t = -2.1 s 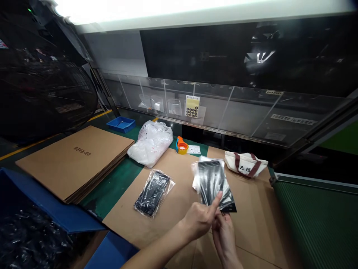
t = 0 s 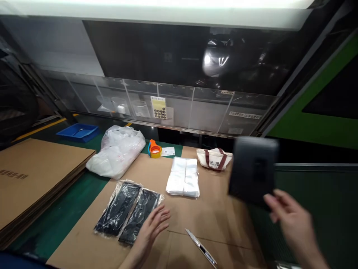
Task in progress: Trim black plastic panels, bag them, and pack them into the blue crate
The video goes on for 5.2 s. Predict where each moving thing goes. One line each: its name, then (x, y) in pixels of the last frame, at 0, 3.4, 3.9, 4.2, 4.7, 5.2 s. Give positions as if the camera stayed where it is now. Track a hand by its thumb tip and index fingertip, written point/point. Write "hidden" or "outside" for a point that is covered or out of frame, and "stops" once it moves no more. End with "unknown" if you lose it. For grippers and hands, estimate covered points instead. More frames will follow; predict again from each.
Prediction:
black slotted plastic panel: (253, 172) (144, 259) (142, 267) stops
silver utility knife: (201, 249) (154, 234) (157, 243) (155, 248) (152, 268) (157, 243)
left hand: (160, 215)/(162, 208) (135, 250)/(147, 267) (133, 252)/outside (131, 254)/outside (132, 254)/outside (132, 252)/outside
right hand: (269, 199)/(273, 192) (169, 242)/(174, 253) (165, 255)/(182, 260) (162, 263)/outside outside (161, 266)/outside

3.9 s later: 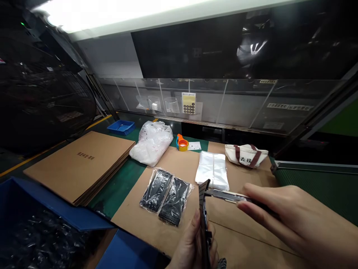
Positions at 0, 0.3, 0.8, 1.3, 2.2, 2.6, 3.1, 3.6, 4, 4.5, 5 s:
black slotted plastic panel: (204, 223) (203, 224) (203, 224) (203, 223) (202, 224) (203, 225) (202, 224) (190, 199) (202, 204) (231, 219) (234, 211)
silver utility knife: (232, 197) (228, 202) (227, 216) (224, 201) (224, 199) (224, 203) (225, 228) (231, 232) (233, 234) stops
left hand: (196, 210)/(205, 232) (195, 211)/(203, 233) (196, 211)/(204, 233) (194, 210)/(204, 232) (194, 209)/(202, 232) (196, 210)/(204, 232) (195, 208)/(203, 230) (181, 199)/(172, 187) (193, 211)/(185, 193) (182, 201)/(191, 200) (181, 188)/(190, 180)
right hand: (241, 206)/(251, 216) (238, 212)/(254, 224) (238, 224)/(254, 234) (235, 215)/(251, 226) (235, 213)/(252, 222) (236, 218)/(254, 228) (240, 236)/(253, 247) (221, 227)/(217, 227) (244, 207)/(225, 205) (275, 204)/(252, 203) (292, 212)/(254, 204)

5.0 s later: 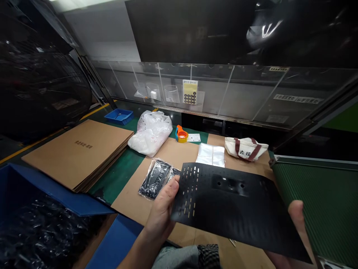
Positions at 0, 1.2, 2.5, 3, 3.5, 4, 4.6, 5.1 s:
black slotted plastic panel: (232, 205) (213, 195) (246, 194) (242, 191) (238, 190) (233, 189) (232, 189) (220, 185)
left hand: (178, 181)/(188, 173) (185, 184)/(179, 167) (202, 173)/(206, 170) (202, 172)/(205, 170) (202, 172)/(202, 169) (204, 170)/(205, 166) (205, 170)/(204, 168) (206, 166)/(203, 166)
right hand: (292, 208)/(252, 199) (245, 209)/(246, 189) (248, 215)/(247, 217) (244, 212)/(243, 212) (241, 208)/(239, 211) (236, 207)/(234, 211) (234, 206)/(232, 209) (224, 200)/(223, 206)

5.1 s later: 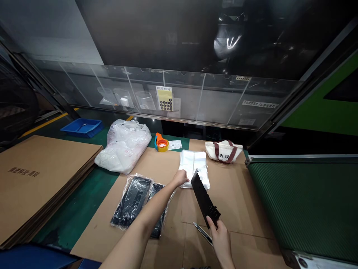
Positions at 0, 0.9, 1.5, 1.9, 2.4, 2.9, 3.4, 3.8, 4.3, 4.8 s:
black slotted plastic panel: (204, 199) (201, 195) (207, 194) (203, 195) (198, 205) (208, 193) (165, 216) (156, 202) (156, 212) (157, 210)
clear plastic bag: (193, 169) (193, 169) (192, 167) (194, 172) (192, 188) (208, 191) (167, 212) (156, 202) (156, 212) (156, 211)
left hand: (189, 177)/(187, 176) (188, 173)/(187, 173) (189, 169)/(187, 170) (188, 171)/(187, 173) (201, 192)/(202, 184) (199, 231)/(199, 210) (157, 229)/(165, 216) (157, 230)/(155, 211) (150, 214)/(146, 203) (149, 211)/(146, 203)
right hand: (209, 217)/(208, 222) (206, 212)/(204, 214) (214, 212)/(212, 216) (214, 210)/(213, 208) (203, 225)/(205, 225) (204, 224)/(203, 218) (197, 239)/(181, 230) (172, 251)/(175, 222) (159, 205)/(160, 203) (164, 205)/(163, 207)

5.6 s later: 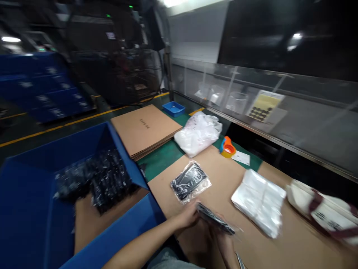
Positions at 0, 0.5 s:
left hand: (200, 215)/(205, 208) (200, 222)/(200, 207)

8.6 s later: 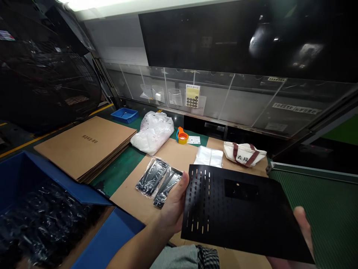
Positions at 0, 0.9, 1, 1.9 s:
black slotted plastic panel: (241, 209) (246, 195) (247, 195) (219, 194)
left hand: (189, 172)/(209, 173) (215, 220)/(198, 160) (212, 216)/(199, 161) (185, 174)/(184, 156)

